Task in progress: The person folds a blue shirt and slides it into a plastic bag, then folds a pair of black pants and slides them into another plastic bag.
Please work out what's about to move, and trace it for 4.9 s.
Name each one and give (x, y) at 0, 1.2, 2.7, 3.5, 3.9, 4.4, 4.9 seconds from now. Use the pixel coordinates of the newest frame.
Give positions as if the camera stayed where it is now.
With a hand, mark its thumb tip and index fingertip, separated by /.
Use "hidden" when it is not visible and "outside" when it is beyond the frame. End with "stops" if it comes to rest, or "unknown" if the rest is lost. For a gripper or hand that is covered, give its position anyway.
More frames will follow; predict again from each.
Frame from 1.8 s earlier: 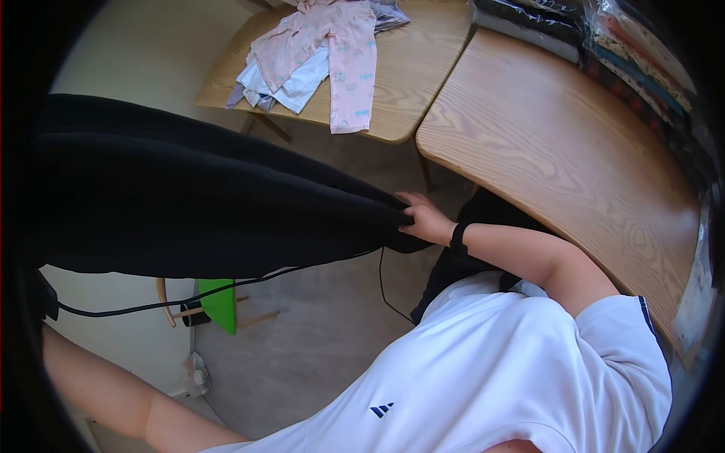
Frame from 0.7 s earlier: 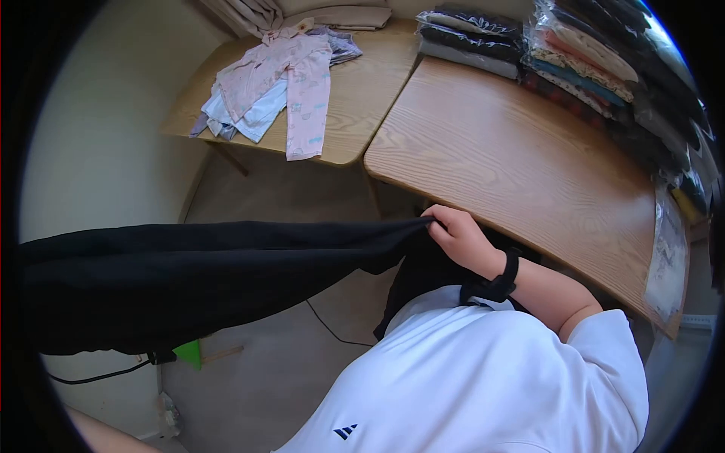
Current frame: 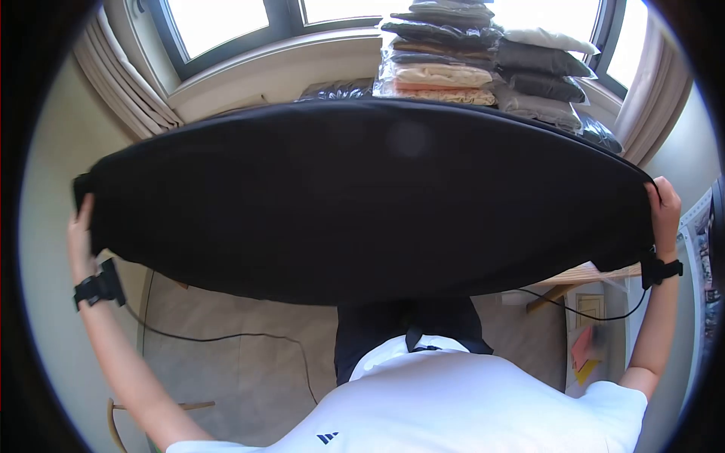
black pants: (362, 202) (405, 237) (402, 240) (407, 236) (407, 231) (412, 227) (412, 223)
left hand: (88, 195)/(92, 192) (195, 194)/(190, 198) (186, 174)/(177, 171) (338, 166)/(338, 163) (334, 160)/(330, 159) (334, 166)/(331, 159) (326, 181)/(329, 170)
right hand: (648, 182)/(653, 187) (551, 170)/(554, 173) (548, 179)/(543, 168) (544, 171)/(545, 168) (546, 167)/(548, 166) (553, 172)/(558, 172) (559, 227)/(572, 231)

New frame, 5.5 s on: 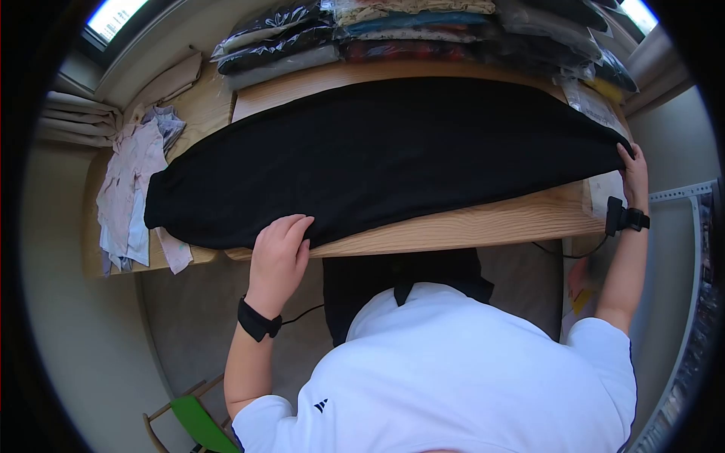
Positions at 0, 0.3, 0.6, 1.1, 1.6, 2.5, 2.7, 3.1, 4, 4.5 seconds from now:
black pants: (374, 153) (380, 167) (369, 173) (369, 173) (369, 173) (361, 169) (366, 169) (372, 167) (362, 155) (355, 157)
left hand: (305, 244)/(308, 218) (332, 258)/(337, 236) (321, 260)/(332, 235) (329, 279)/(344, 261) (229, 215)/(214, 187) (314, 260)/(323, 229) (290, 251)/(298, 229) (258, 249)/(261, 234) (238, 215)/(230, 217) (282, 238)/(286, 221)
right hand: (619, 144)/(619, 142) (628, 175)/(627, 173) (530, 195)/(529, 176) (371, 255)/(352, 237) (374, 254)/(351, 241) (376, 245)/(359, 233) (424, 226)/(405, 209) (507, 211)/(492, 195) (487, 168)/(492, 163) (485, 167)/(492, 165)

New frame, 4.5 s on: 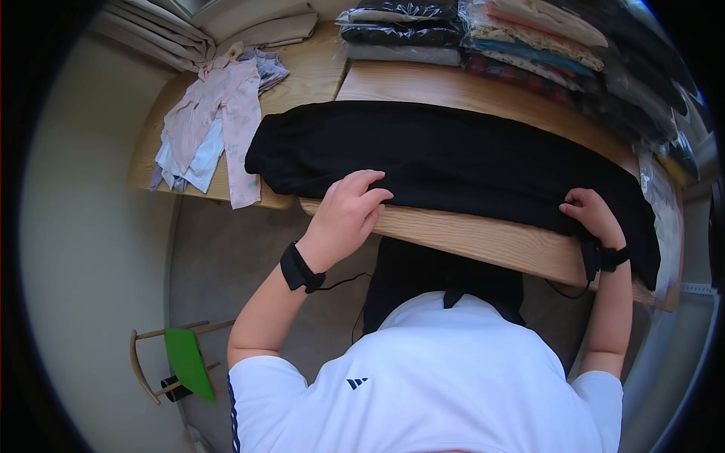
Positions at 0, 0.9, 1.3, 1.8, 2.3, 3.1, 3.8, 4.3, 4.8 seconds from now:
black pants: (447, 161) (448, 161) (453, 162) (508, 172) (521, 181) (521, 182) (539, 187) (521, 179) (511, 184)
left hand: (376, 209)/(386, 195) (290, 175)/(284, 176) (364, 180)/(375, 167) (432, 205)/(451, 178) (428, 203)/(448, 177) stops
right hand: (563, 209)/(569, 209) (566, 206)/(573, 208) (565, 207)/(572, 207) (573, 225)/(575, 208) (646, 277)/(646, 267) (658, 210)/(660, 206) (642, 281)/(650, 265) (631, 274)/(633, 254) (665, 251)/(664, 242)

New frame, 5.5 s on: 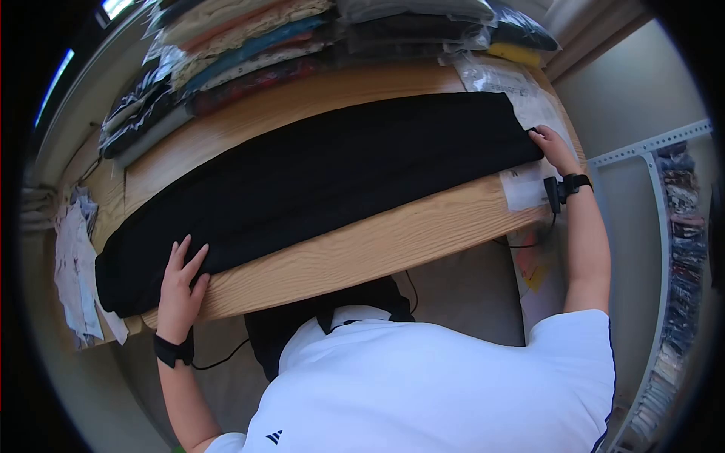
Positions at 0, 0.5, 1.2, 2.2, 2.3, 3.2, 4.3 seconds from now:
black pants: (317, 176) (283, 187) (321, 173) (216, 215) (211, 219) (188, 223) (234, 212)
left hand: (203, 279)/(203, 247) (205, 280)/(204, 249) (205, 280)/(203, 247) (200, 278)/(196, 256) (191, 280)/(188, 259) (91, 284)/(94, 282) (178, 271)/(169, 251)
right hand: (530, 132)/(531, 135) (523, 142)/(536, 144) (520, 136)/(527, 135) (197, 269)/(178, 258) (200, 267)/(181, 256) (198, 270)/(179, 252) (209, 222)/(224, 217)

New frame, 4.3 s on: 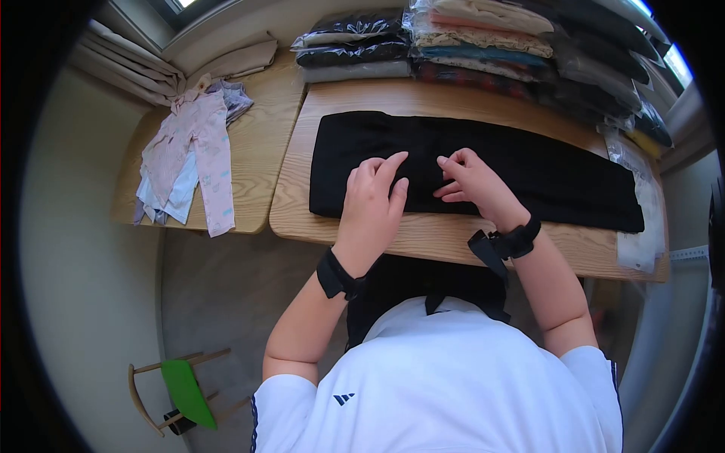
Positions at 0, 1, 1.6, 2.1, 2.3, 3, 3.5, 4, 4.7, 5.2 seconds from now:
black pants: (481, 164) (484, 168) (502, 160) (529, 177) (507, 177) (475, 169) (498, 181) (486, 180) (462, 178) (464, 183)
left hand: (405, 183)/(403, 162) (431, 248)/(439, 227) (461, 244)/(458, 204) (474, 232)/(444, 225) (422, 222)/(389, 221) (371, 208)/(367, 198) (397, 214)/(375, 213) (393, 217)/(367, 202) (345, 221)/(345, 207) (340, 179)/(331, 175)
right hand: (441, 161)/(445, 166) (429, 156)/(434, 147) (546, 126)/(541, 128) (585, 185)/(582, 175) (552, 182)/(551, 170) (545, 139)/(538, 119) (594, 186)/(589, 168) (578, 197)/(585, 177) (571, 203)/(584, 180) (569, 210)/(572, 208)

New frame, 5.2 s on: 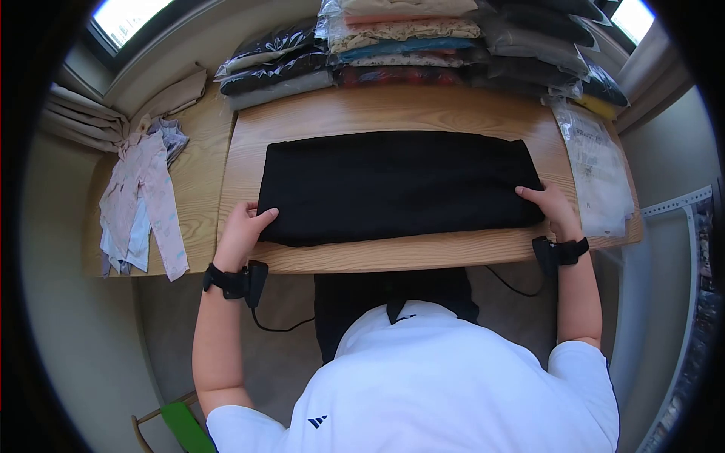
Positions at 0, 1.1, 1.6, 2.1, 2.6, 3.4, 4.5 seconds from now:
black pants: (397, 187) (408, 183) (402, 186) (397, 187) (422, 178) (459, 187) (643, 294)
clear plastic bag: (596, 170) (596, 170) (596, 170) (596, 170) (596, 170) (596, 170) (604, 183)
left hand: (272, 207)/(265, 203) (433, 155)/(419, 124) (357, 205)/(350, 179) (338, 202)/(335, 197) (399, 190)/(385, 139) (468, 250)/(474, 209) (579, 210)/(569, 206)
right hand: (518, 193)/(523, 189) (471, 175)/(451, 185) (467, 175)/(460, 175) (464, 186)/(470, 165) (447, 197)/(432, 179) (472, 217)/(465, 204) (642, 326)/(648, 309)

